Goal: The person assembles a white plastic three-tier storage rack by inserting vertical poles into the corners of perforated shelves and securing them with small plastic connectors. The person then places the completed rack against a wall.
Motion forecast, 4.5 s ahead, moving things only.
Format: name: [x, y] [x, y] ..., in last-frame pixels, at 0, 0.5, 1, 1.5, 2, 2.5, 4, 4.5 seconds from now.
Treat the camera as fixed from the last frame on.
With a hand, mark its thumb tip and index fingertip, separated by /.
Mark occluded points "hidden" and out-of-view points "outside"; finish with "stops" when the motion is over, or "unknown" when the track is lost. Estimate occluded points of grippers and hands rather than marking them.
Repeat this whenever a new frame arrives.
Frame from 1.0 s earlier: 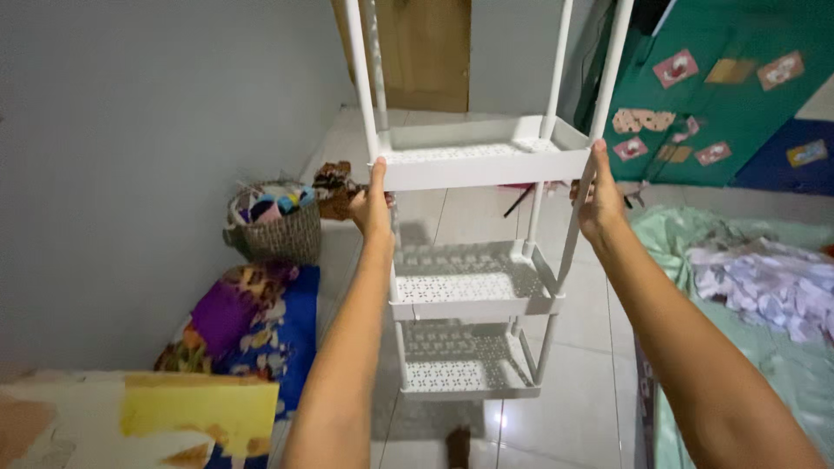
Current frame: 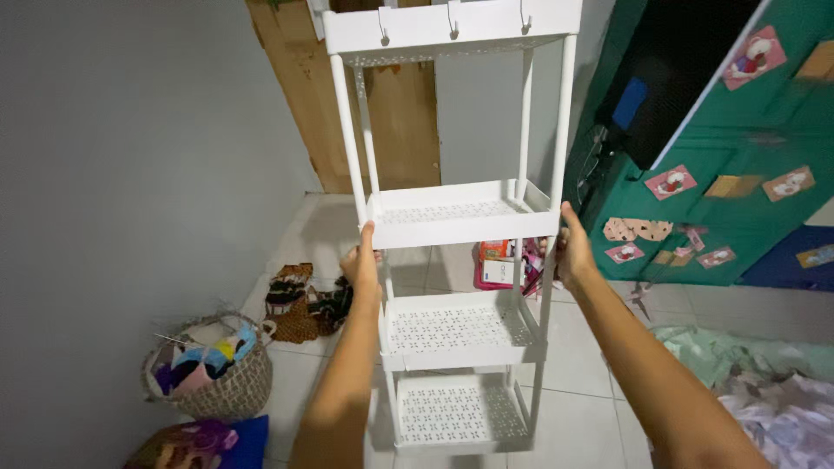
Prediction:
white plastic tiered storage rack: [459, 254] [443, 223] [428, 187] [435, 146] [456, 110] [454, 116] [446, 134] [437, 138]
left hand: [371, 227]/[380, 249] [378, 206]/[378, 218] [374, 180]/[373, 195] [383, 170]/[384, 180] [400, 135]/[405, 141] [402, 135]/[403, 138] [396, 148]/[392, 154] [395, 149]/[392, 154]
right hand: [569, 207]/[546, 230] [518, 187]/[506, 205] [490, 171]/[482, 182] [486, 159]/[482, 166] [490, 135]/[488, 141] [496, 137]/[492, 145] [487, 160]/[493, 165] [478, 168]/[485, 170]

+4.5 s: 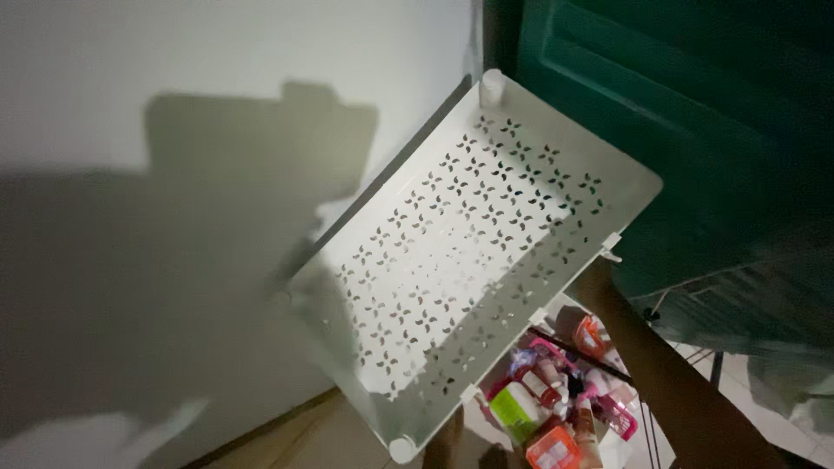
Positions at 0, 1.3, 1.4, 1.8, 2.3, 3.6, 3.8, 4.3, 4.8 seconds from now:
white plastic tiered storage rack: [456, 271] [436, 258] [433, 256] [435, 246] [443, 241] [459, 222] stops
left hand: [430, 350]/[421, 348] [445, 356]/[436, 357] [445, 355]/[435, 357] [448, 361]/[434, 358] [452, 364]/[431, 352] [437, 371]/[385, 334] [438, 387]/[381, 350] [469, 448]/[417, 398] outside/[455, 437]
right hand: [565, 257]/[565, 243] [513, 303]/[526, 276] [512, 294]/[520, 278] [508, 300]/[524, 278] [510, 296]/[517, 274] [512, 301]/[534, 250] [517, 322]/[540, 265] [531, 410]/[564, 340] outside/[553, 439]

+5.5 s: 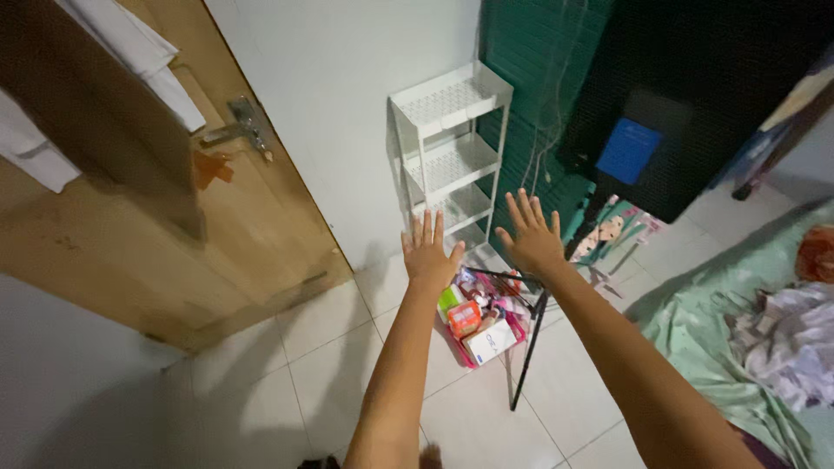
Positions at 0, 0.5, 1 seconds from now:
left hand: [462, 245]/[439, 212] [458, 284]/[433, 247] [472, 326]/[444, 284]
right hand: [500, 232]/[510, 196] [513, 264]/[525, 224] [535, 312]/[554, 268]

